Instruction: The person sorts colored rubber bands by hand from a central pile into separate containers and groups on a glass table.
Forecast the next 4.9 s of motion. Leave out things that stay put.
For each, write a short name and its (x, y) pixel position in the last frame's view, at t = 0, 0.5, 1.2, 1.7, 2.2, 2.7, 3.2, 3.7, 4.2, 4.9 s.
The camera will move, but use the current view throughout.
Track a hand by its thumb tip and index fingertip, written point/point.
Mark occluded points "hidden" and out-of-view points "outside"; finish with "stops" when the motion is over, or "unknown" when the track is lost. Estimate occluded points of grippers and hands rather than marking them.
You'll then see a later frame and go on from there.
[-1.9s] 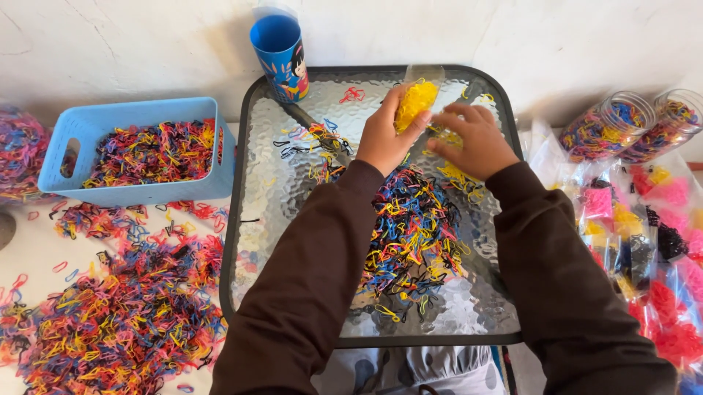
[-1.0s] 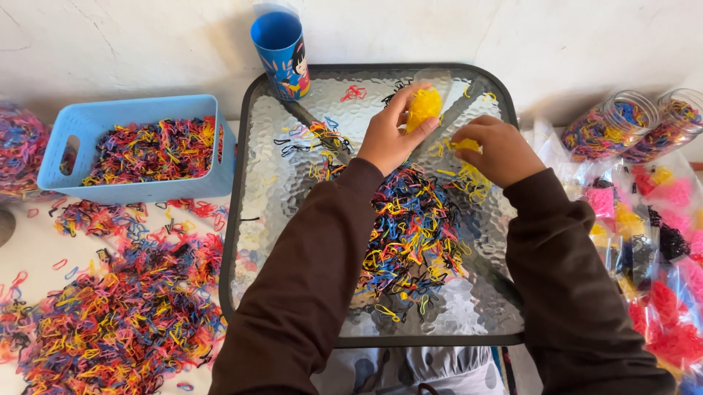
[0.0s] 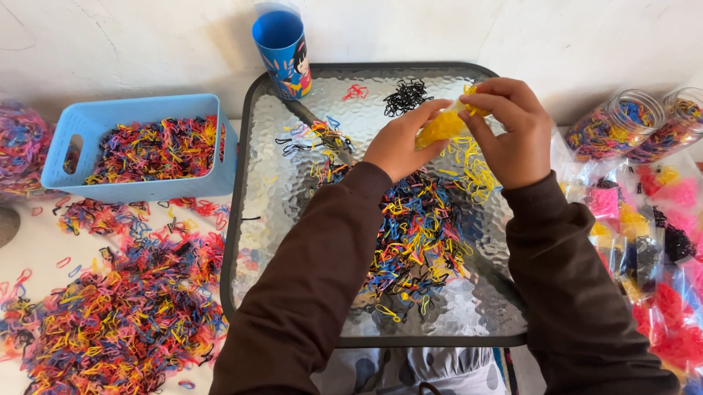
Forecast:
clear plastic bag of yellow rubber bands: (442, 126) (443, 122) (434, 129) (433, 108) (419, 96) (419, 96) (421, 96) (425, 97) (435, 108) (443, 123)
bunch of yellow rubber bands: (472, 102) (456, 110) hidden hidden hidden hidden hidden hidden hidden hidden
bunch of yellow rubber bands: (473, 170) (473, 170) (473, 170) (473, 170) (473, 170) (470, 152) (467, 150) (468, 148) (477, 147) (476, 102)
left hand: (446, 143)/(450, 102) (448, 139)/(445, 100) (441, 151)/(442, 103) (443, 130)/(429, 90) (432, 122)/(408, 83) (431, 122)/(406, 82) (431, 123)/(408, 82) (431, 123)/(412, 79) (438, 132)/(430, 89) (437, 137)/(447, 101)
right hand: (465, 107)/(466, 97) (469, 109)/(462, 121) (450, 131)/(451, 110) (508, 101)/(507, 83) (446, 155)/(441, 147) (470, 157)/(461, 136) (472, 135)/(471, 115) (457, 154)/(453, 134) (471, 148)/(467, 144) (481, 109)/(478, 101)

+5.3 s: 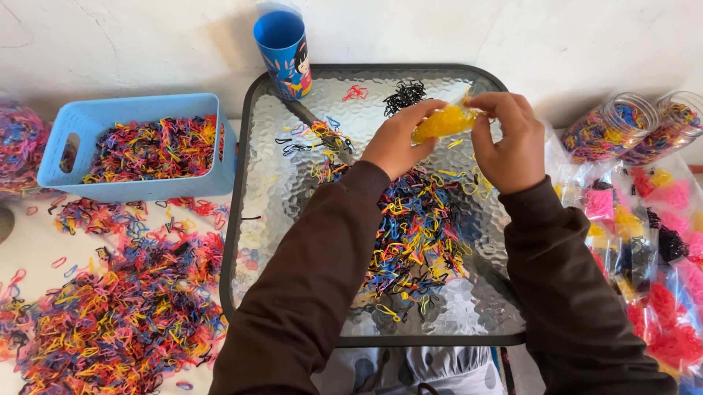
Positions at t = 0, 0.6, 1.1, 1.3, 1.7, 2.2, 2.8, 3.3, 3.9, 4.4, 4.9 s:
clear plastic bag of yellow rubber bands: (444, 122) (432, 103) (419, 95) (417, 92) (415, 92) (416, 94) (419, 97) (434, 110) (444, 121) (439, 124) (444, 127)
small pinch of yellow rubber bands: hidden hidden hidden hidden hidden (472, 166) (461, 157) (478, 108) (464, 108) hidden hidden
left hand: (436, 138)/(444, 100) (439, 128)/(422, 87) (426, 118)/(405, 80) (426, 117)/(404, 79) (425, 115)/(403, 78) (424, 116)/(403, 79) (424, 120)/(406, 83) (435, 134)/(428, 91) (436, 139)/(444, 100) (437, 141)/(444, 100) (443, 152)/(448, 101)
right hand: (488, 115)/(471, 104) (487, 106)/(479, 103) (447, 150)/(443, 143) (446, 139)/(438, 119) (446, 155)/(444, 150) (481, 171)/(462, 159) (464, 150)/(462, 148) (485, 107)/(482, 102) (480, 108)/(473, 107) (463, 120)/(451, 125) (469, 109)/(468, 112)

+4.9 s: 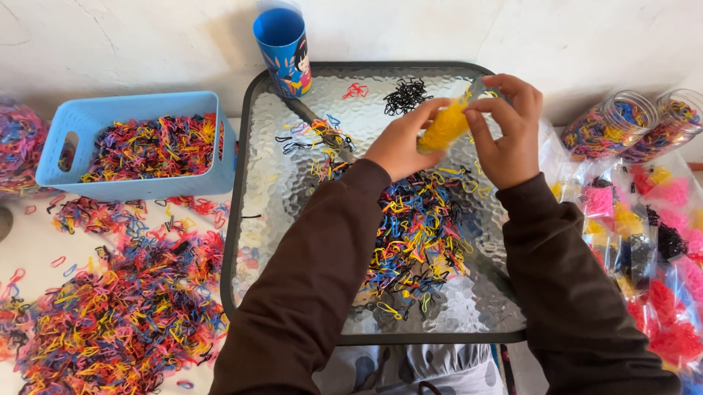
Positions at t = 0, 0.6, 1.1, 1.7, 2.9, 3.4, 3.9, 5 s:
clear plastic bag of yellow rubber bands: (446, 125) (426, 98) (423, 97) (423, 100) (453, 123) (434, 104) (430, 103) (427, 101)
left hand: (444, 151)/(449, 99) (430, 126)/(413, 78) (428, 124)/(410, 78) (429, 126)/(410, 81) (433, 148)/(454, 101) (435, 130)/(427, 81) (433, 129)/(421, 80) (428, 124)/(417, 77)
right hand: (471, 107)/(469, 110) (476, 114)/(481, 89) (468, 153)/(464, 145) (478, 163)/(475, 159) (496, 107)/(489, 99) (500, 123)/(487, 119) (465, 142)/(468, 141) (440, 158)/(441, 151)

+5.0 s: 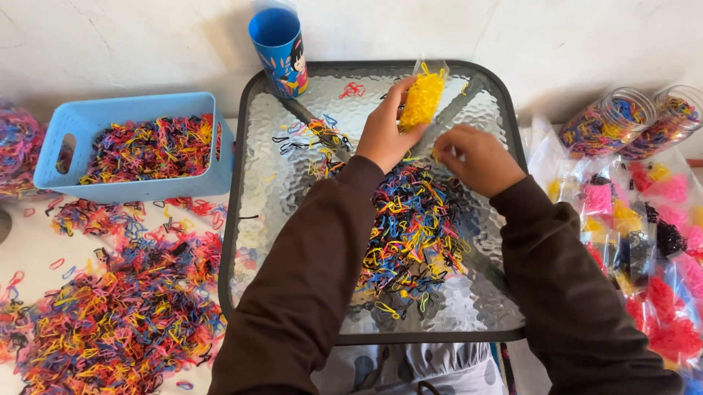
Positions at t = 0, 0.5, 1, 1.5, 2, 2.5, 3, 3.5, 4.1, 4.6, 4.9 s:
clear plastic bag of yellow rubber bands: (423, 99) (425, 103) (443, 121) (442, 118) (428, 104) (431, 107) (444, 122) (442, 128) (439, 135) (436, 116) (432, 117)
left hand: (424, 122)/(413, 75) (424, 125)/(416, 77) (428, 142)/(442, 98) (435, 142)/(444, 93) (429, 128)/(418, 79) (430, 134)/(424, 84) (427, 145)/(444, 99) (443, 154)/(445, 98) (446, 132)/(441, 116) (435, 119)/(431, 104) (443, 124)/(431, 98)
right hand: (436, 155)/(437, 149) (459, 122)/(469, 119) (484, 101)/(478, 104) (486, 99)/(482, 91) (443, 158)/(447, 153) (443, 157)/(447, 152) (485, 101)/(490, 101) (453, 120)/(465, 107) (454, 122)/(459, 115) (436, 135)/(449, 130) (431, 135)/(442, 132)

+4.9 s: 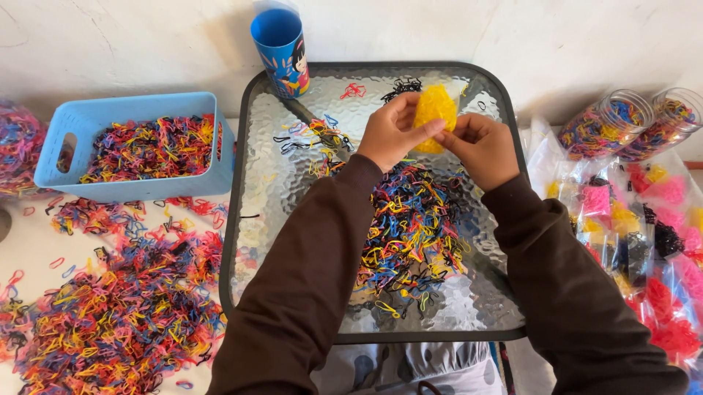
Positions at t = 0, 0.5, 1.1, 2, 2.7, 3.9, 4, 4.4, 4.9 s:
clear plastic bag of yellow rubber bands: (434, 116) (424, 119) (411, 114) (457, 123) outside (676, 258) (658, 243) stops
left hand: (444, 124)/(432, 97) (436, 116)/(424, 95) (426, 98)/(406, 79) (447, 128)/(413, 67) (521, 190)/(532, 175) (524, 224)/(534, 221) (519, 216)/(531, 211) (459, 117)/(467, 104) (384, 123)/(385, 115)
right hand: (433, 135)/(443, 131) (419, 154)/(428, 124) (418, 155)/(426, 127) (449, 130)/(453, 128) (702, 246)/outside (646, 252)/(647, 249) (666, 242)/(666, 241) (581, 92)/(584, 81) (421, 122)/(425, 114)

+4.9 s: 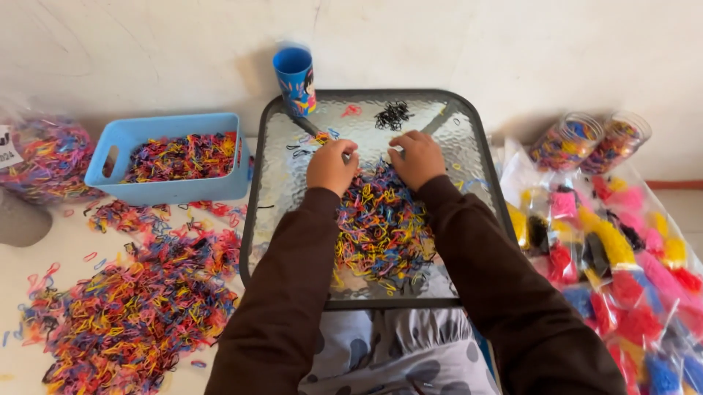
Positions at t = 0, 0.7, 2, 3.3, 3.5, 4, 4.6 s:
left hand: (358, 156)/(357, 149) (356, 175)/(355, 169) (351, 166)/(356, 156) (346, 165)/(345, 158) (344, 159)/(344, 153) stops
right hand: (389, 152)/(391, 144) (385, 161)/(385, 158) (388, 158)/(379, 157) (380, 162)/(382, 158) (381, 158)/(383, 155) (377, 158)/(376, 156) (368, 177)/(355, 170)

